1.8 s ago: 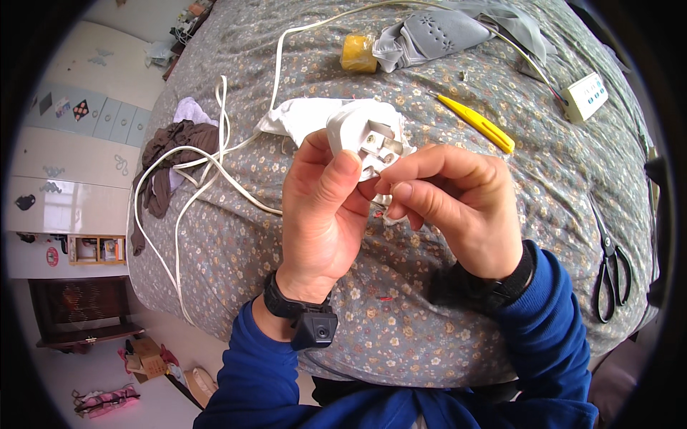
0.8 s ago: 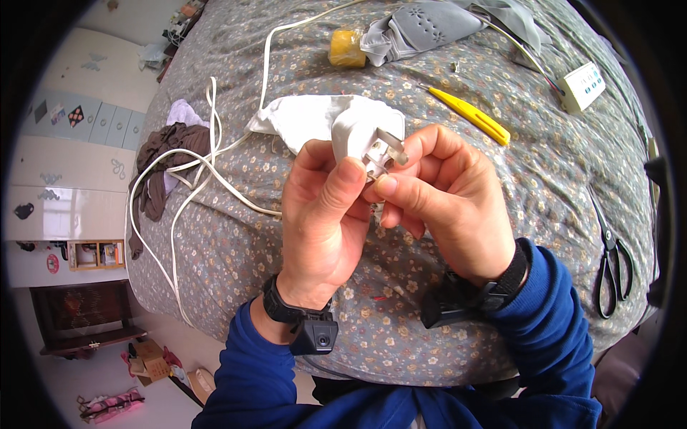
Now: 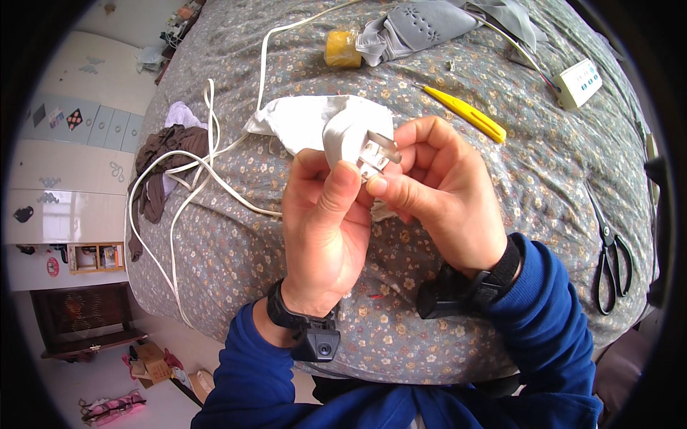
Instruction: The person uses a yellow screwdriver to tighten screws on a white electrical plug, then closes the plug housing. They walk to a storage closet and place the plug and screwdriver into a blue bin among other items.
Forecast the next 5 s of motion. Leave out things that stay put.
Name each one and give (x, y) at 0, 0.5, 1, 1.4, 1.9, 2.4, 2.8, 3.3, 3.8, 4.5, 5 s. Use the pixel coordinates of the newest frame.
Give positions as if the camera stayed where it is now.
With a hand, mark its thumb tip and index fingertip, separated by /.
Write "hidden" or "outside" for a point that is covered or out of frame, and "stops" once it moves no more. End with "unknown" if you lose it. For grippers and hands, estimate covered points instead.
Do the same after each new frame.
white electrical plug: (360, 142) (369, 140) (361, 139) (371, 138) (378, 134) (349, 120) (339, 114) stops
yellow screwdriver: (466, 113) (466, 113) (466, 113) (466, 113) (466, 113) (466, 110) (472, 96) (425, 159) (421, 160) (390, 165) (401, 174)
left hand: (334, 168)/(355, 122) (347, 161)/(355, 147) (336, 148)/(353, 134) (345, 154)/(358, 138) (365, 157)/(376, 122) (340, 141)/(350, 112) (320, 128)/(340, 109) (313, 131)/(332, 113) (316, 134)/(334, 115) (315, 132)/(334, 112) (319, 135)/(326, 106)
right hand: (372, 181)/(387, 144) (371, 180)/(387, 150) (373, 180)/(383, 142) (373, 177)/(391, 149) (388, 153)/(395, 135) (485, 132)/(490, 109) (494, 107)/(493, 90) (447, 178)/(448, 142) (442, 179)/(443, 145) (431, 200)/(413, 160) (423, 174)/(390, 157)

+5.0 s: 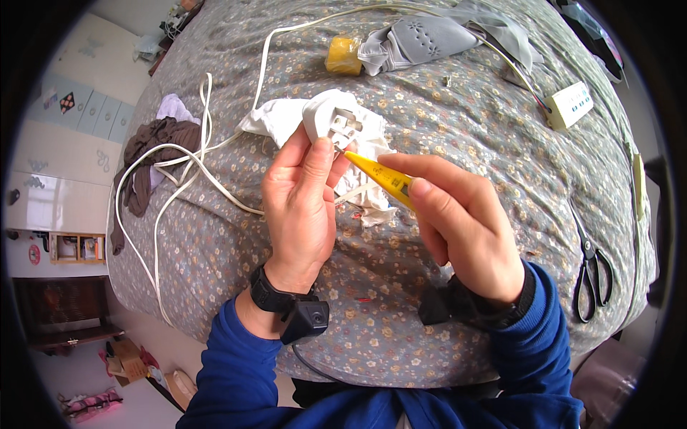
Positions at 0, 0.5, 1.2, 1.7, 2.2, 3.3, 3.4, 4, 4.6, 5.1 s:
white electrical plug: (333, 120) (327, 119) (330, 118) (332, 120) (334, 121) (327, 119) (327, 120) (330, 120) (312, 116) (292, 115)
yellow screwdriver: (395, 182) (410, 188) (411, 187) (422, 185) (403, 175) (405, 164) (406, 163) (423, 171) (524, 106) (507, 94)
left hand: (317, 138)/(325, 110) (313, 137)/(320, 111) (314, 141)/(320, 110) (319, 142)/(323, 110) (318, 143)/(322, 110) (311, 139)/(321, 113) (311, 139)/(321, 113) (314, 140)/(321, 111) (285, 122)/(306, 106) (250, 107)/(294, 97)
right hand: (417, 184)/(385, 165) (397, 207)/(417, 175) (412, 172)/(396, 176) (404, 194)/(413, 178) (401, 177)/(396, 168) (413, 193)/(399, 173) (412, 193)/(399, 172) (411, 186)/(404, 164) (515, 102)/(517, 87) (429, 188)/(428, 154)

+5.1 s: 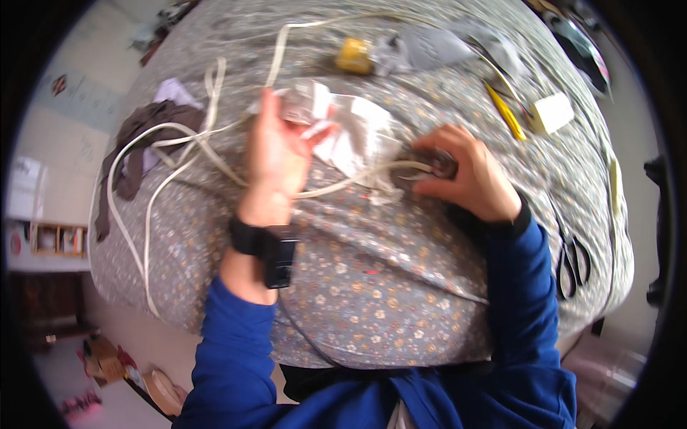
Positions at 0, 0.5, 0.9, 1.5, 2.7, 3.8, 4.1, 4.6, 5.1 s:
white electrical plug: (305, 103) (213, 106) (192, 129) (163, 146) (163, 127) (181, 155) (200, 166) (86, 212) hidden
long white power cord: (204, 142) (249, 127) (235, 129) (220, 122) (241, 105) (256, 141) (246, 128) hidden hidden
white power strip: (552, 113) (552, 113) (552, 113) (552, 113) (552, 113) (552, 113) (543, 100) hidden hidden
yellow tape roll: (354, 56) (354, 56) (354, 56) (354, 56) (468, 58) (473, 132) (487, 125) hidden hidden
left hand: (267, 91)/(308, 87) (192, 95)/(214, 82) (174, 118)/(189, 110) (142, 152)/(153, 137) (141, 124)/(156, 107) (168, 142)/(184, 128) (184, 153)/(199, 135) (77, 196)/(89, 177) unknown
right hand: (426, 177)/(426, 147) (498, 109)/(495, 112) (499, 105)/(489, 102) (506, 100)/(495, 96) (455, 52)/(471, 55) (466, 157)/(480, 125) (483, 139)/(478, 125) unknown

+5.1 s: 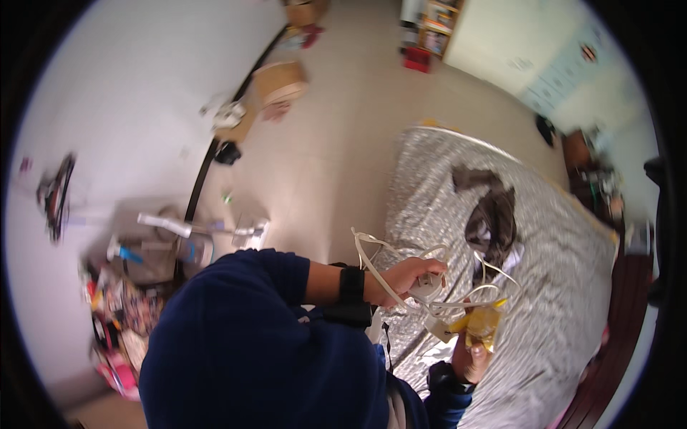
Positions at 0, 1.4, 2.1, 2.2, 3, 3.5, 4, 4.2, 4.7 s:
white electrical plug: (427, 285) (266, 76) (323, 68) (328, 73) (284, 98) (332, 68) (369, 118) (384, 131) (384, 136)
yellow screwdriver: (464, 321) (333, 175) (333, 175) (333, 175) (333, 175) (333, 175) (333, 175) (333, 175) (336, 181)
long white power cord: (429, 306) (267, 98) (311, 133) (311, 131) (307, 79) (314, 83) (347, 116) (364, 130) (373, 141)
white power strip: (438, 327) (213, 101) (292, 114) (306, 118) (279, 74) (322, 106) (349, 127) (357, 134) (368, 156)
yellow tape roll: (482, 324) (287, 87) (325, 110) (328, 110) (346, 57) (354, 69) (386, 113) (394, 120) (396, 127)
left hand: (442, 266)/(443, 283) (263, 56)/(272, 69) (317, 51)/(322, 62) (327, 55)/(331, 67) (285, 85)/(290, 93) (327, 68)/(328, 68) (353, 114)/(352, 107) (335, 151)/(334, 152) (332, 180)/(331, 181)
right hand: (477, 350)/(489, 306) (289, 78)/(279, 96) (328, 110)/(308, 111) (336, 112)/(310, 116) (354, 54)/(337, 58) (354, 67)/(344, 73) (386, 109)/(378, 118) (397, 116)/(386, 123) (396, 119)/(390, 130)

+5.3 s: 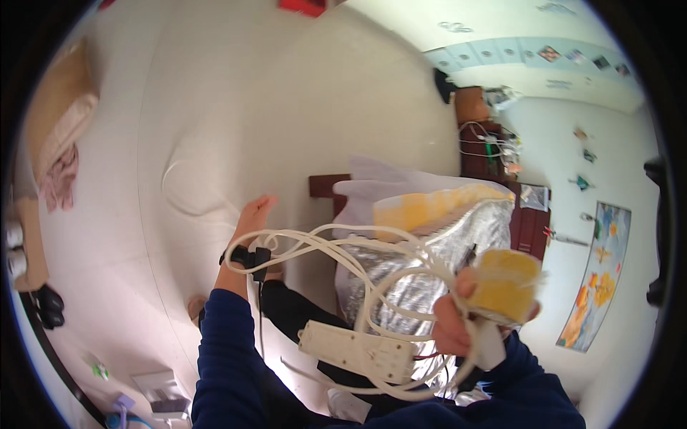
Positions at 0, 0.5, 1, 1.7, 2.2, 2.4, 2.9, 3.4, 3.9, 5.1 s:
white electrical plug: (488, 345) (620, 315) (623, 194) hidden hidden hidden hidden hidden hidden hidden
yellow screwdriver: (213, 339) outside hidden hidden hidden hidden hidden hidden hidden hidden
long white power cord: (370, 268) (508, 280) (554, 120) hidden hidden hidden hidden hidden hidden hidden
white power strip: (356, 352) (574, 359) (627, 209) hidden hidden hidden hidden hidden hidden hidden
yellow tape roll: (505, 284) (634, 278) (624, 154) hidden hidden hidden hidden hidden hidden hidden
left hand: (272, 208)/(273, 208) (246, 417)/(247, 407) (37, 302)/(69, 318) unknown
right hand: (553, 298)/(460, 287) (635, 288)/(635, 273) (631, 166)/(613, 136) unknown

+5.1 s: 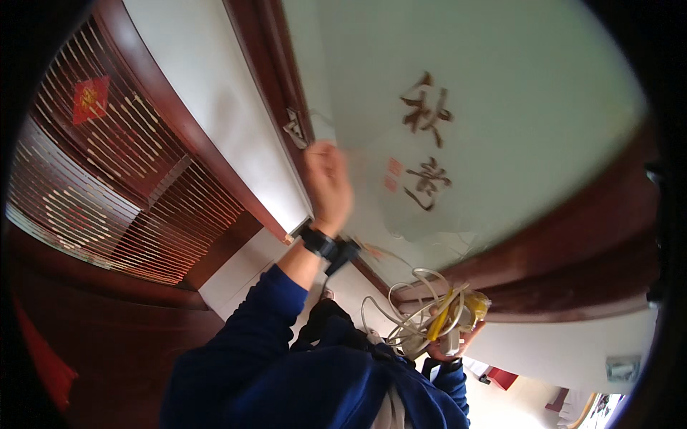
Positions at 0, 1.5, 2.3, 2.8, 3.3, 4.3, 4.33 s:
white electrical plug: (452, 341) (431, 314) (426, 258) (430, 234) (451, 200) (496, 93) (498, 93)
yellow screwdriver: (439, 321) (423, 292) (416, 247) (417, 227) (450, 190) (492, 90) (494, 90)
long white power cord: (419, 311) (397, 273) (409, 236) (417, 202) (443, 176) (482, 82) (484, 82)
white power strip: (413, 338) (387, 279) hidden hidden (431, 184) (476, 87) (478, 86)
yellow tape roll: (472, 308) (455, 277) (440, 234) (437, 212) (472, 188) (508, 88) (510, 89)
wood-framed frosted glass door: (451, 161) (571, 219) (595, 247) (597, 238) (573, 282) hidden hidden
left hand: (338, 157)/(330, 148) (442, 167)/(430, 170) (473, 196)/(467, 204) (467, 170)/(461, 188) (423, 121)/(422, 129) (460, 113)/(461, 125) (463, 117)/(465, 132)
right hand: (486, 323)/(456, 296) (472, 291)/(439, 267) (454, 238)/(430, 230) (443, 212)/(427, 213) (476, 191)/(464, 184) (518, 94)/(495, 85) (520, 95)/(497, 85)

